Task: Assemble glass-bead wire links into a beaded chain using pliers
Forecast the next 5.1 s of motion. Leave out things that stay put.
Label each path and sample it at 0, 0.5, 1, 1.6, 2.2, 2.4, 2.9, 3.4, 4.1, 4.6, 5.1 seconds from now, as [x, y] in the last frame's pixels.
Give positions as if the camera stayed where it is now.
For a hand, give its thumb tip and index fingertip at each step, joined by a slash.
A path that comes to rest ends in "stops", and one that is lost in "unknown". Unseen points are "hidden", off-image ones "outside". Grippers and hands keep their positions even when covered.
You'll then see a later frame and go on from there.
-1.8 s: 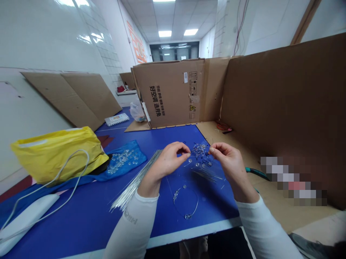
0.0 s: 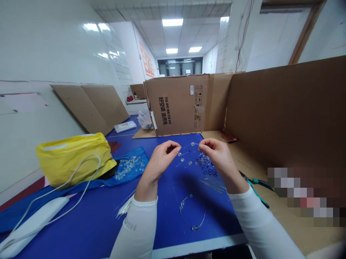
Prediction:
glass-bead wire chain: [188, 153] [180, 152] [188, 150] [184, 152] [183, 153] [185, 151] [186, 151] [186, 151] [190, 151] [185, 152] [184, 154]
left hand: [181, 148]/[181, 149] [171, 143]/[174, 144] unknown
right hand: [198, 146]/[199, 148] [191, 143]/[192, 146] [199, 140]/[199, 143] [194, 142]/[196, 144] [192, 143]/[194, 146] [194, 142]/[196, 144] [195, 141]/[197, 144] [193, 143]/[195, 146] [191, 144]/[193, 148] stops

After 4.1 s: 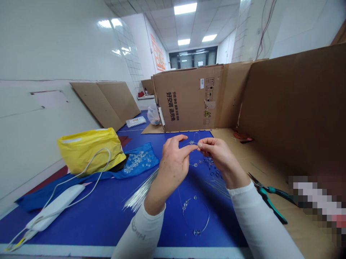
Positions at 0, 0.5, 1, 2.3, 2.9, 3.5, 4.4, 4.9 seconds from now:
glass-bead wire chain: [195, 153] [189, 153] [188, 154] [183, 160] [185, 162] [184, 165] [191, 163] [191, 164]
left hand: [184, 151]/[197, 147] [176, 145]/[185, 138] unknown
right hand: [197, 145]/[199, 149] [197, 145]/[199, 148] [197, 146]/[198, 149] [191, 154]/[192, 157] [194, 155]/[191, 160] [191, 150]/[190, 154] [195, 146]/[197, 150] [195, 147]/[196, 150]

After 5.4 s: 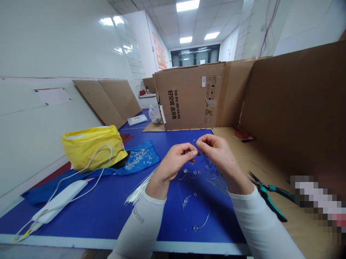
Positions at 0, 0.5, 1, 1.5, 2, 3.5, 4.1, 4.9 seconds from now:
glass-bead wire chain: [193, 160] [192, 159] [189, 155] [187, 155] [184, 156] [174, 154] [177, 152] [179, 156]
green-handled needle-nose pliers: [262, 189] [262, 189] [262, 189] [264, 190] [268, 179] [210, 156] [205, 153] [198, 155]
left hand: [200, 152]/[197, 157] [198, 153]/[194, 157] [193, 147]/[191, 148] [190, 145]/[188, 147] [188, 144]/[186, 146] [175, 143]/[173, 146] [176, 141]/[173, 147] [180, 142]/[177, 148]
right hand: [198, 143]/[198, 148] [195, 142]/[196, 147] [260, 170]/[256, 167] [266, 199]/[266, 187] [273, 177]/[265, 181] [222, 160]/[214, 154] [216, 157]/[210, 150] [208, 159]/[202, 154]

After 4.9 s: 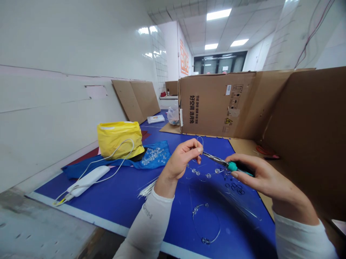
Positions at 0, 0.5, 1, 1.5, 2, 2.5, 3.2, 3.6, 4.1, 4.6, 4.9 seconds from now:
glass-bead wire chain: [201, 161] [201, 161] [201, 161] [200, 162] [200, 160] [205, 155] [209, 153] [211, 155] stops
green-handled needle-nose pliers: [230, 165] [229, 165] [229, 165] [228, 165] [228, 161] [247, 165] [242, 166] stops
left hand: [205, 149]/[200, 153] [205, 148]/[201, 153] [205, 148]/[199, 154] [205, 150]/[197, 156] [204, 148]/[199, 153] [204, 146]/[203, 150] [205, 151]/[208, 153] [206, 152]/[211, 154] stops
right hand: [231, 171]/[224, 164] [230, 171]/[224, 164] [230, 171]/[224, 164] [231, 171]/[228, 163] [235, 166]/[234, 163] [245, 172]/[240, 162] [241, 173]/[236, 164] [242, 173]/[237, 166] [241, 174]/[235, 166] [244, 175]/[238, 166] [244, 175]/[237, 167]

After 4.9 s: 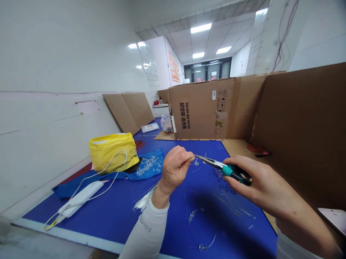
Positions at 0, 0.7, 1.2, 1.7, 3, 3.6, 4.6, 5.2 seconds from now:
glass-bead wire chain: [196, 160] [197, 161] [195, 162] [195, 161] [197, 164] [197, 165] [200, 166] [195, 168]
left hand: [193, 158]/[196, 160] [194, 160]/[198, 162] [191, 156]/[191, 161] [189, 156]/[190, 160] [193, 161]/[196, 163] [191, 163]/[199, 163] [195, 164]/[202, 165] [193, 156]/[193, 162]

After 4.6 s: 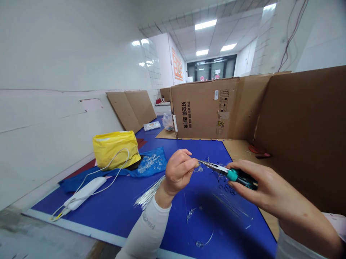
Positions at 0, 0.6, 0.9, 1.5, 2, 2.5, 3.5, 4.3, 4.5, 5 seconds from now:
glass-bead wire chain: [199, 167] [194, 168] [192, 169] [190, 166] [189, 166] [191, 162] [191, 161] [191, 164] [190, 165] [191, 167]
green-handled needle-nose pliers: [230, 173] [223, 170] [221, 171] [218, 165] [216, 165] [219, 166] [218, 166] [218, 166] [223, 164] [221, 169]
left hand: [195, 165]/[201, 166] [193, 157]/[193, 163] [192, 156]/[192, 161] [192, 154]/[194, 153] [192, 154]/[192, 155] [192, 154]/[193, 155] [192, 154]/[192, 158] stops
right hand: [230, 180]/[224, 174] [225, 176]/[222, 168] [225, 177]/[222, 170] [219, 171]/[215, 164] [216, 171]/[213, 164] [219, 172]/[215, 164] [218, 171]/[215, 165] [218, 172]/[215, 164] [221, 171]/[218, 164] [221, 174]/[216, 166]

